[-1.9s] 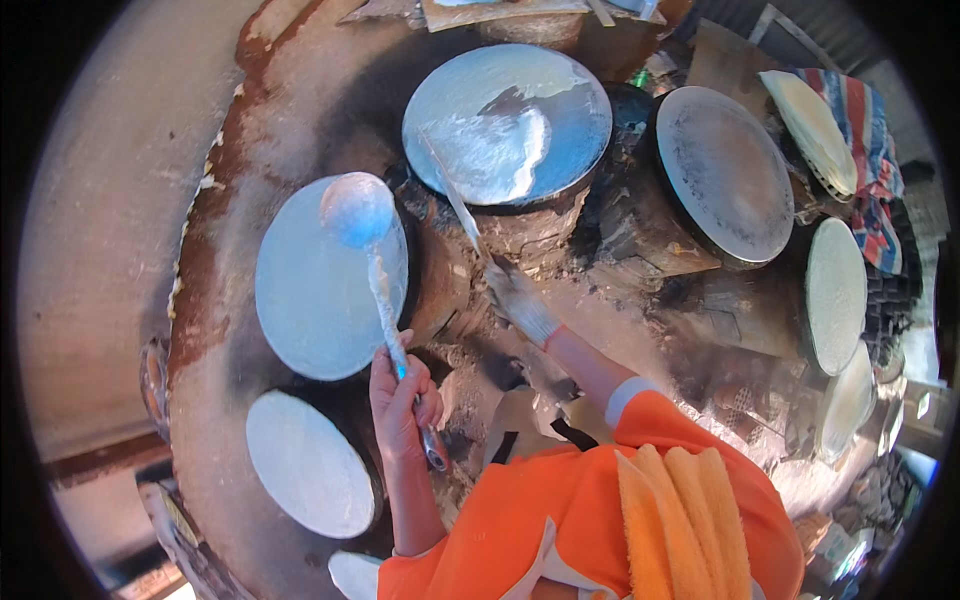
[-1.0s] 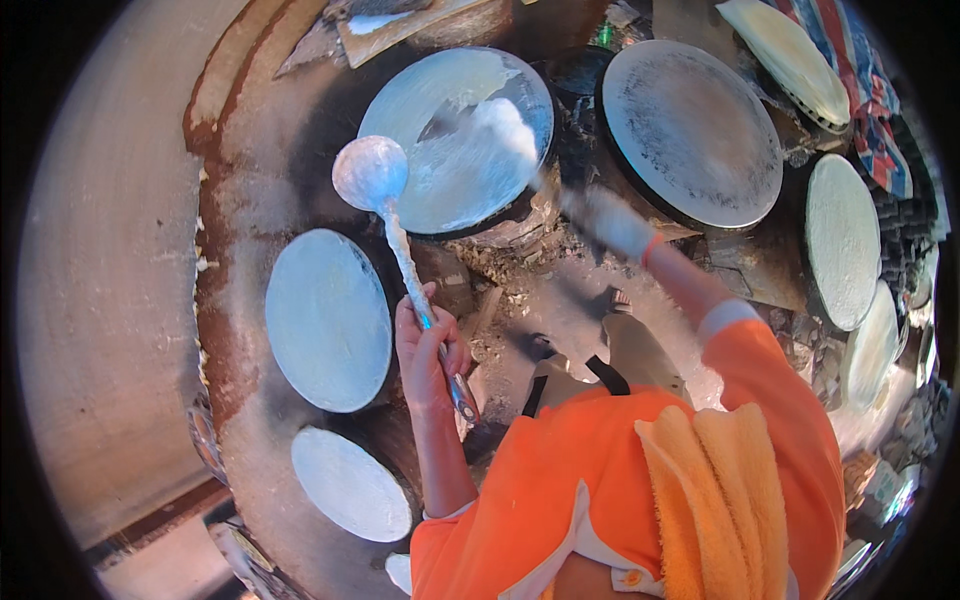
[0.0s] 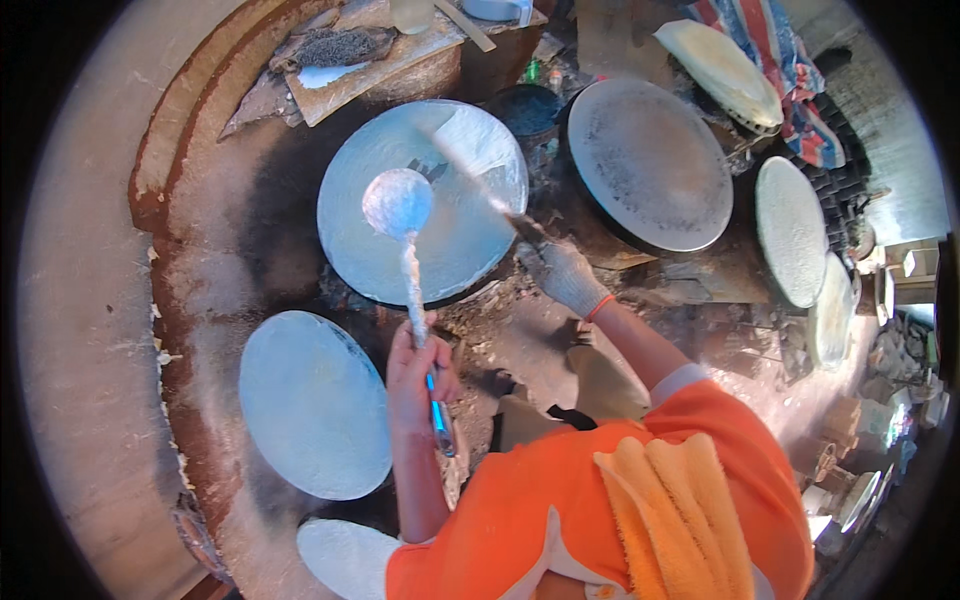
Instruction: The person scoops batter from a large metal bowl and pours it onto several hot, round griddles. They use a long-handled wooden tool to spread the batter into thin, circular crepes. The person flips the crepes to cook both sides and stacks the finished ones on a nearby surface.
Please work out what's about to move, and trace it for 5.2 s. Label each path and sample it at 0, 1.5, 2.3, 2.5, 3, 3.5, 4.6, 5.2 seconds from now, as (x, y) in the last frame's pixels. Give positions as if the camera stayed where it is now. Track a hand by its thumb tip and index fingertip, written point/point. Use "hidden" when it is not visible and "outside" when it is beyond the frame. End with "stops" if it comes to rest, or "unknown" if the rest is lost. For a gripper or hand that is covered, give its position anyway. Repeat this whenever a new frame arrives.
metal ladle with blue handle: (413, 273) (387, 309) (392, 481) (401, 468) (389, 521) (478, 390) (715, 309) (757, 318)
long wooden batter spreader: (499, 206) (499, 224) (486, 364) (509, 376) (478, 405) (579, 314) (711, 355) (753, 360)
left hand: (430, 339)/(430, 317) (410, 335)/(409, 339) (427, 488)/(429, 483) (451, 483)/(446, 484) (420, 549)/(418, 530) (492, 435)/(487, 411) (718, 367)/(711, 343) (757, 368)/(753, 346)
right hand: (527, 246)/(531, 240) (523, 276)/(515, 275) (559, 374)/(535, 360) (581, 382)/(565, 369) (542, 424)/(521, 410) (615, 376)/(604, 347) (763, 307)/(779, 269) (800, 311)/(799, 305)

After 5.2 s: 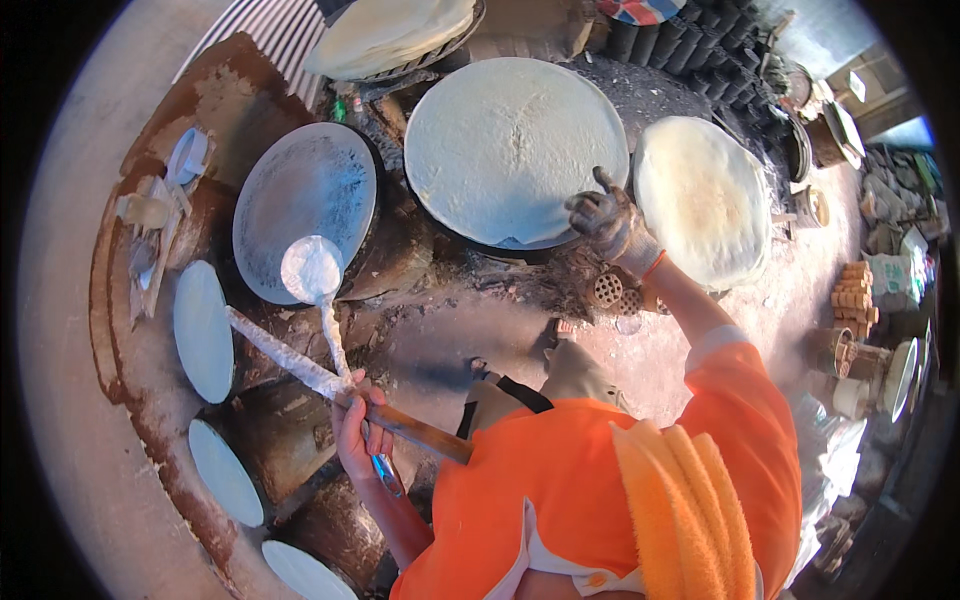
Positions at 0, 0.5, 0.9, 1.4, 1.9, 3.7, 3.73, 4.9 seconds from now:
metal ladle with blue handle: (334, 345) (322, 310) (313, 312) (348, 311) (356, 293) (239, 328) (229, 325) outside
long wooden batter spreader: (342, 393) (332, 370) (336, 376) (347, 354) (361, 344) (246, 360) (234, 358) outside
thin pale round crepe: (516, 150) (512, 153) (503, 138) (480, 112) (686, 94) (636, 94) (636, 94) hidden
round crepe with browned center: (702, 201) (702, 201) (702, 201) (702, 201) (702, 201) (343, 41) (344, 39) hidden
left hand: (354, 400)/(355, 372) (354, 379)/(351, 347) (333, 385)/(341, 347) (376, 376)/(371, 347) (365, 351)/(373, 324) (257, 363)/(260, 356) (245, 364)/(248, 354) (424, 599)/(425, 596)
right hand: (584, 229)/(577, 221) (587, 231)/(567, 198) (570, 201)/(563, 189) (570, 118)/(563, 100) (745, 174)/(747, 172) (369, 19)/(370, 18) (375, 8)/(376, 5) (438, 587)/(412, 589)

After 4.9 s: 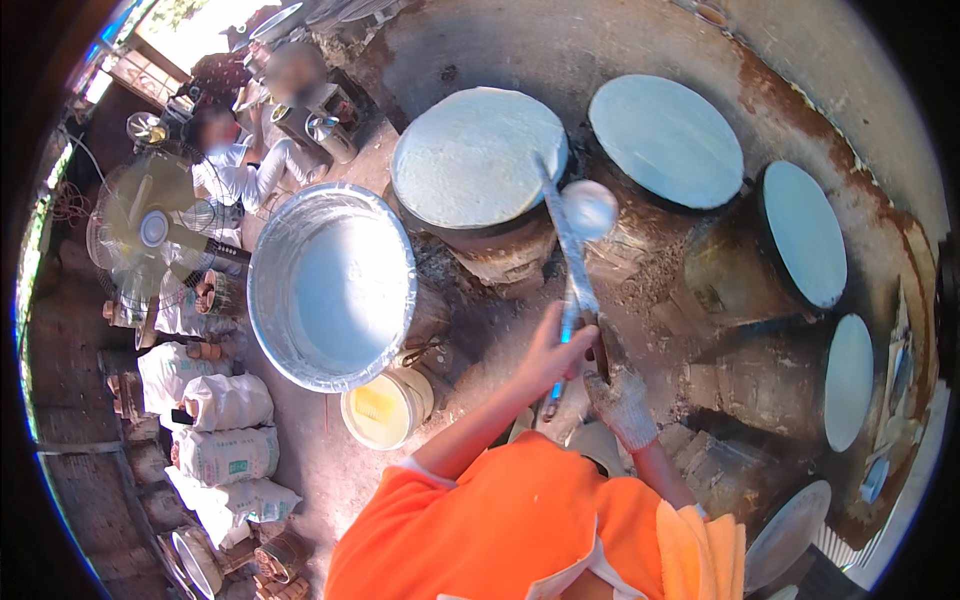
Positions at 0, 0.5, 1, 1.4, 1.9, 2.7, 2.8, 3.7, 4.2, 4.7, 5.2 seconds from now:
metal ladle with blue handle: (573, 285) (337, 333) (345, 284) (307, 315) (365, 303) (103, 204) (161, 238) (204, 287) (293, 283) (828, 416) (779, 558)
long wooden batter spreader: (578, 277) (564, 128) (549, 200) (397, 314) (390, 296) (176, 140) (228, 179) (254, 236) (432, 272) (752, 486) (737, 560)
left hand: (590, 331)/(582, 315) (351, 357)/(349, 347) (348, 310)/(355, 301) (310, 327)/(317, 320) (376, 309)/(375, 315) (105, 220)/(120, 219) (163, 253)/(177, 250) (198, 304)/(209, 292) (286, 327)/(296, 320) (803, 415)/(802, 418) (774, 539)/(781, 546)
right hand: (585, 372)/(608, 324) (577, 167)/(577, 178) (542, 260)/(549, 252) (415, 325)/(414, 335) (406, 309)/(402, 300) (246, 167)/(236, 151) (272, 193)/(263, 180) (290, 249)/(278, 232) (478, 307)/(483, 288) (700, 509)/(708, 505) (726, 539)/(723, 547)

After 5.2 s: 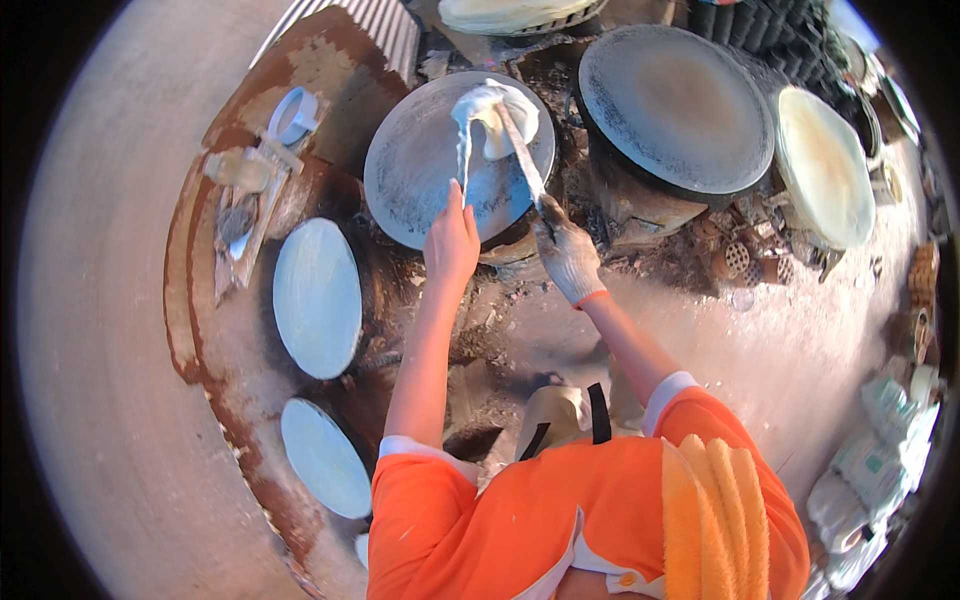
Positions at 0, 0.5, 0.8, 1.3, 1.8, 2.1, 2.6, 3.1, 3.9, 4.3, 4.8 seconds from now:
metal ladle with blue handle: (463, 157) (479, 128) (453, 117) (352, 201) (393, 187) (367, 286) (369, 193) (392, 205) (452, 302) (297, 302) (336, 391)
long wooden batter spreader: (531, 172) (550, 198) (543, 189) (472, 140) (466, 140) (478, 171) (442, 171) (468, 157) (506, 203) (448, 261) (485, 263)
left hand: (469, 208)/(457, 182) (454, 181)/(457, 148) (437, 164)/(438, 133) (376, 241)/(354, 219) (403, 239)/(388, 209) (402, 331)/(381, 314) (392, 222)/(389, 212) (415, 243)/(395, 224) (479, 366)/(460, 344) (338, 364)/(323, 337) (392, 444)/(366, 415)
right hand: (541, 235)/(547, 213) (543, 265)/(553, 242) (532, 241)/(552, 218) (495, 196)/(501, 167) (493, 187)/(497, 164) (519, 195)/(514, 165) (481, 203)/(473, 179) (493, 188)/(487, 171) (563, 244)/(552, 233) (458, 304)/(465, 324) (499, 292)/(502, 311)

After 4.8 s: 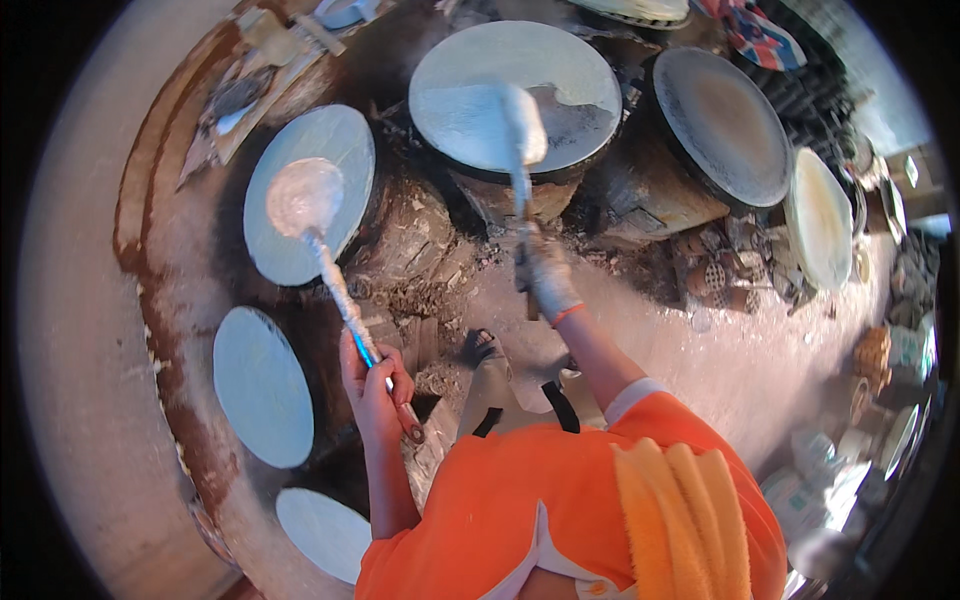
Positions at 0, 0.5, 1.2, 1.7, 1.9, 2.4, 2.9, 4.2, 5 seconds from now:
metal ladle with blue handle: (333, 277) (391, 227) (484, 165) (483, 133) (486, 132) (507, 52) (500, 180) (777, 65) (752, 126)
long wooden batter spreader: (522, 195) (549, 192) (576, 185) (596, 150) (593, 142) (588, 192) (548, 174) (622, 162) (766, 198)
left hand: (389, 361)/(361, 319) (440, 308)/(415, 265) (514, 230)/(491, 194) (484, 179)/(490, 157) (481, 177)/(489, 159) (504, 66)/(505, 74) (497, 211)/(507, 213) (756, 53)/(779, 76) (725, 129)/(725, 121)
right hand: (528, 228)/(523, 250) (561, 250)/(563, 269) (614, 224)/(606, 222) (610, 202)/(610, 190) (596, 206)/(596, 196) (628, 250)/(621, 238) (552, 227)/(550, 242) (622, 212)/(606, 210) (748, 213)/(741, 211)

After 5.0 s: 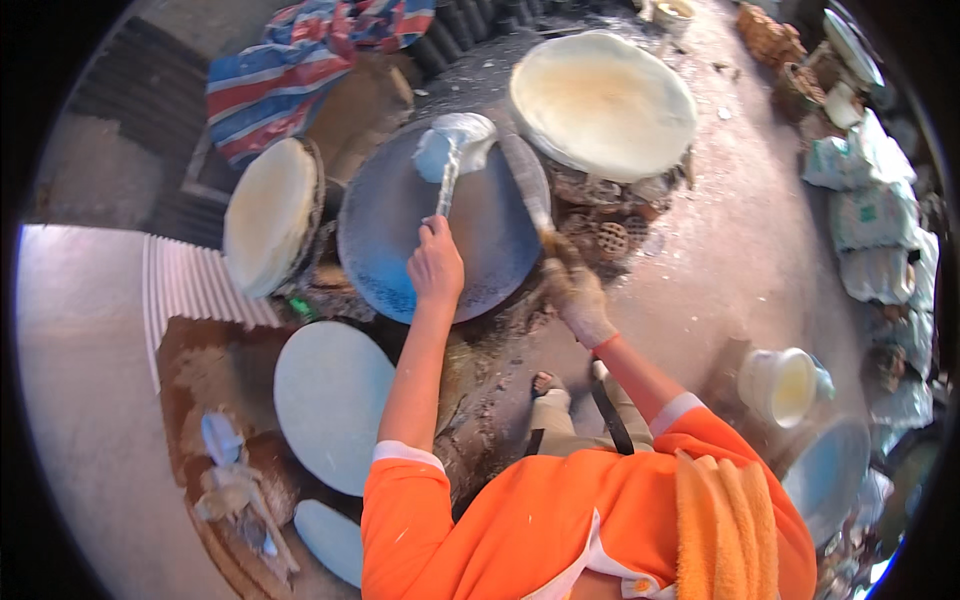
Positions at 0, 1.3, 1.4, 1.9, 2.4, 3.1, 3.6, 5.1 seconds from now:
metal ladle with blue handle: (449, 183) (385, 227) (371, 254) (344, 281) (435, 369) (305, 389) (358, 475) (439, 356)
long wooden batter spreader: (538, 213) (441, 180) (424, 204) (434, 228) (459, 196) (439, 324) (472, 315) (564, 255)
left hand: (439, 232)/(431, 223) (414, 267)/(389, 249) (408, 300)/(381, 283) (393, 315)/(374, 312) (487, 404)/(456, 393) (380, 435)/(349, 412) (443, 510)/(399, 489) (525, 404)/(470, 373)
right hand: (541, 265)/(539, 255) (487, 215)/(478, 193) (476, 234)/(462, 211) (500, 232)/(494, 220) (511, 213)/(488, 195) (474, 357)/(470, 353) (500, 345)/(507, 361) (616, 261)/(618, 272)

